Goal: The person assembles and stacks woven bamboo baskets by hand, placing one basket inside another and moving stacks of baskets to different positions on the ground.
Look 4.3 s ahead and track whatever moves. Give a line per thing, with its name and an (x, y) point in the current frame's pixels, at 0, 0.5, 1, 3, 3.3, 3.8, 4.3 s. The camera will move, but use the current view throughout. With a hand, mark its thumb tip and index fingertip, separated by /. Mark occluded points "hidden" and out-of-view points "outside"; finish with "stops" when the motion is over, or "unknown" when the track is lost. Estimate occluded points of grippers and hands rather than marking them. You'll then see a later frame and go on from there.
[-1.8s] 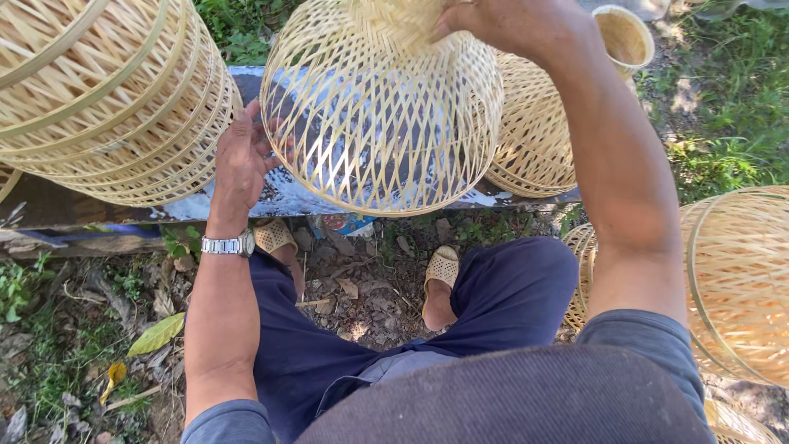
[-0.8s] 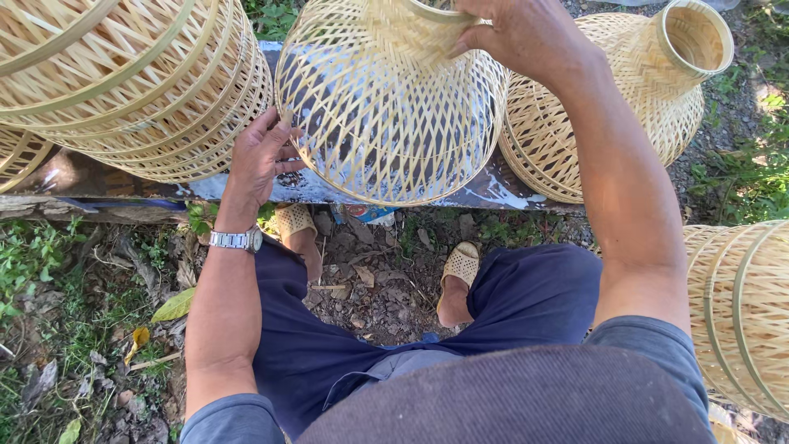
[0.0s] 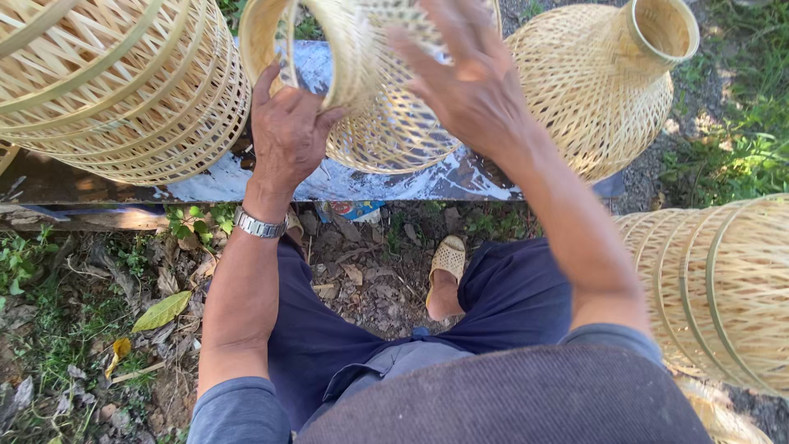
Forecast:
woven bamboo basket with narrow neck: (376, 72) (388, 73) (389, 60) outside outside outside (534, 436)
left hand: (346, 109)/(323, 113) (324, 104)/(305, 116) (338, 106)/(319, 109) (336, 116)/(323, 100) (336, 127)/(334, 108) (342, 120)/(332, 111) (344, 125)/(336, 105)
right hand: (419, 89)/(408, 42) (460, 142)/(508, 104) (467, 151)/(509, 118) outside outside outside outside

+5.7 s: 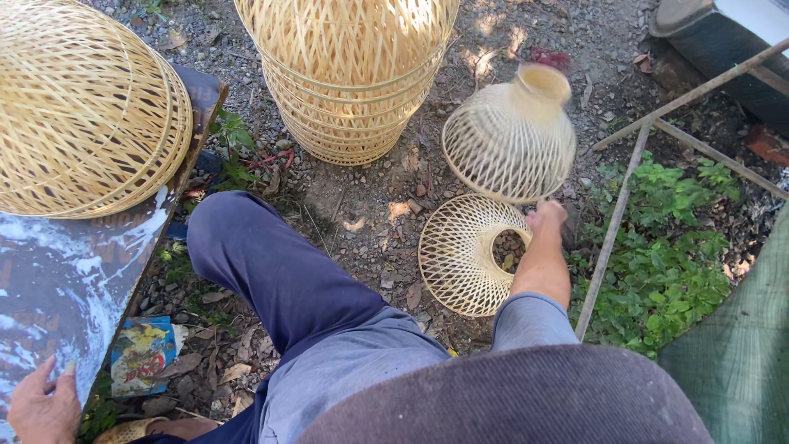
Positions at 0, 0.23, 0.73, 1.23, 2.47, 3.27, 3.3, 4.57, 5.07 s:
woven bamboo basket with narrow neck: (509, 139) (530, 143) (256, 220) stops
woven bamboo basket with narrow neck: (68, 105) (68, 105) (68, 105) (81, 104) outside outside outside outside outside
left hand: (73, 351)/(51, 346) (58, 358)/(38, 352) outside outside outside outside outside outside outside
right hand: (541, 188)/(544, 187) (543, 191)/(547, 189) (243, 139)/(238, 123) (10, 49)/(17, 23) outside outside outside (67, 308)/outside (0, 365)/outside

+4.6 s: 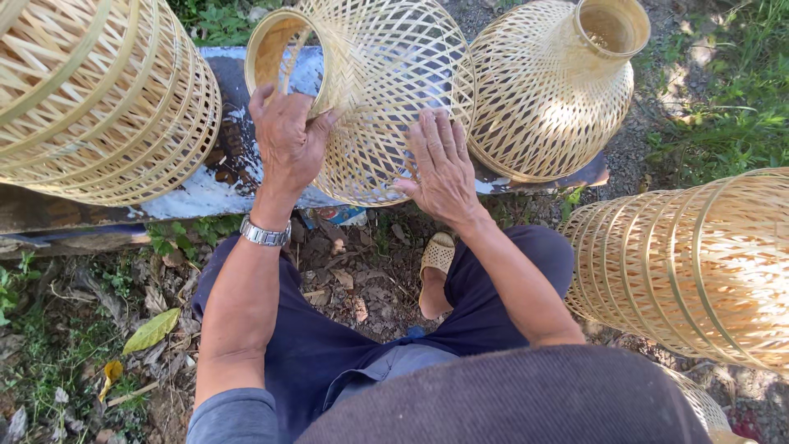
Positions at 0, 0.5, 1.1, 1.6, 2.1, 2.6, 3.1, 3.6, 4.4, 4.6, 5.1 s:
woven bamboo basket with narrow neck: (367, 99) (380, 77) (405, 62) (376, 67) (388, 113) (387, 70) (386, 88) (359, 122) (350, 136) stops
left hand: (338, 112)/(321, 107) (348, 133)/(334, 134) (352, 164)/(343, 150) (287, 91)/(288, 82) (300, 80)/(295, 77) (286, 82)/(291, 71) (290, 94)/(280, 91) (354, 113)/(360, 110) (248, 96)/(215, 70) (265, 105)/(244, 78) (361, 184)/(318, 116)
right hand: (392, 184)/(418, 123) (350, 178)/(376, 107) (528, 97)/(512, 100) (479, 137)/(466, 132) (475, 166)/(474, 138) (430, 203)/(426, 187) (491, 158)/(491, 129) (442, 192)/(444, 177) (389, 156)/(396, 125) (356, 133)/(356, 93) (345, 121)/(344, 101)

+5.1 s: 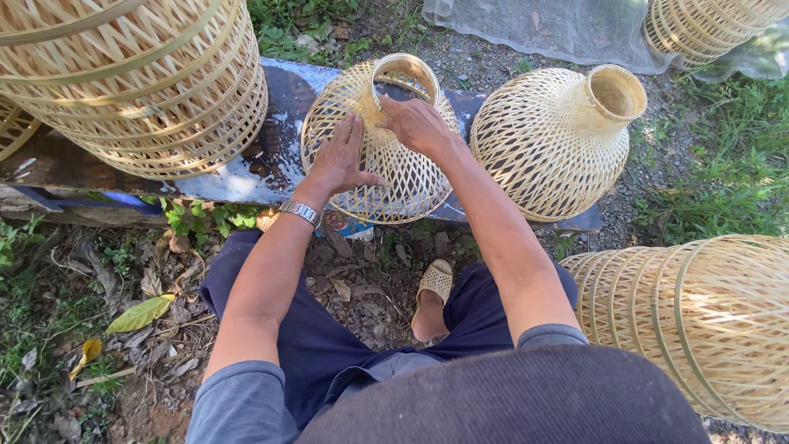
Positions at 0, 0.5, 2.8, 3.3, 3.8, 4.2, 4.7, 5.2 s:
woven bamboo basket with narrow neck: (380, 142) (442, 145) hidden hidden outside stops
woven bamboo basket with narrow neck: (552, 141) (552, 141) (552, 141) (552, 141) (552, 141) (578, 113) (576, 116) (596, 95)
left hand: (385, 187)/(355, 117) (370, 145)/(348, 93) (366, 179)/(364, 157) (361, 175)/(359, 152) (366, 159)/(360, 134) (379, 165)/(378, 140) stops
right hand: (383, 125)/(384, 107) (431, 135)/(441, 127) unknown

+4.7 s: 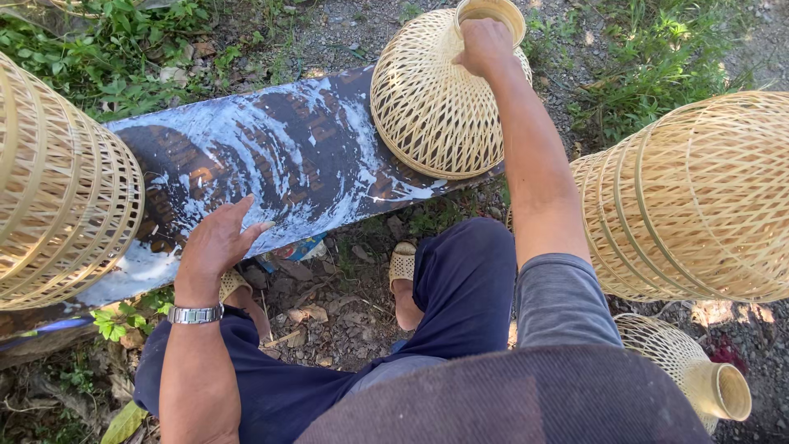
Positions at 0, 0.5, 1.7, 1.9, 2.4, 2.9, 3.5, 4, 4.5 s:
woven bamboo basket with narrow neck: (450, 92) (447, 80) (278, 168) (277, 183) (277, 183) (254, 198) (221, 202) (222, 206) (223, 209)
left hand: (268, 226)/(249, 196) (263, 227)/(246, 196) (221, 208)/(175, 196) (205, 202)/(164, 187) (273, 172)/(207, 132) (277, 173)/(197, 129) (251, 152)/(247, 143) (243, 146)/(247, 136) (246, 145)/(245, 136)
right hand: (455, 62)/(469, 42) (466, 37)/(478, 7) (317, 118)/(303, 103) (367, 130)/(366, 111) (361, 187)/(360, 167) (265, 101)/(270, 76) (322, 227)/(313, 207) (307, 243)/(300, 217) (304, 237)/(303, 216)

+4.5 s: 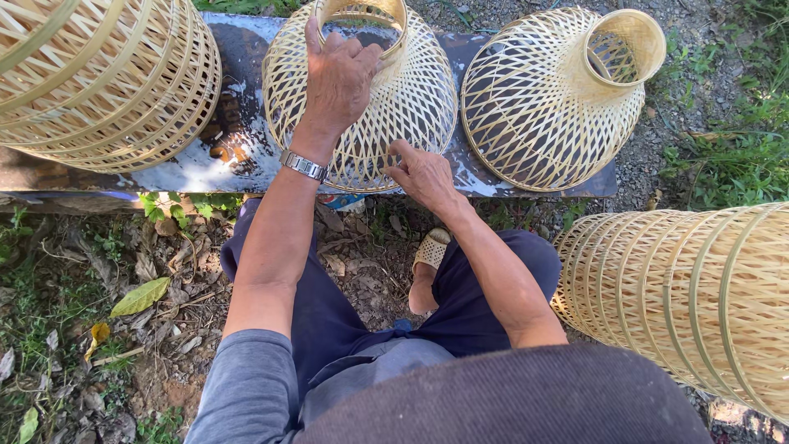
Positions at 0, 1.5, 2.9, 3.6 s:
woven bamboo basket with narrow neck: (360, 96) (332, 92) (332, 90) (324, 93)
left hand: (376, 63)/(378, 53) (361, 73)/(348, 70) (358, 68)/(349, 49) (348, 68)/(337, 70)
right hand: (386, 171)/(394, 151) (378, 168)/(378, 144) (402, 160)/(396, 138) (395, 162)/(382, 144)

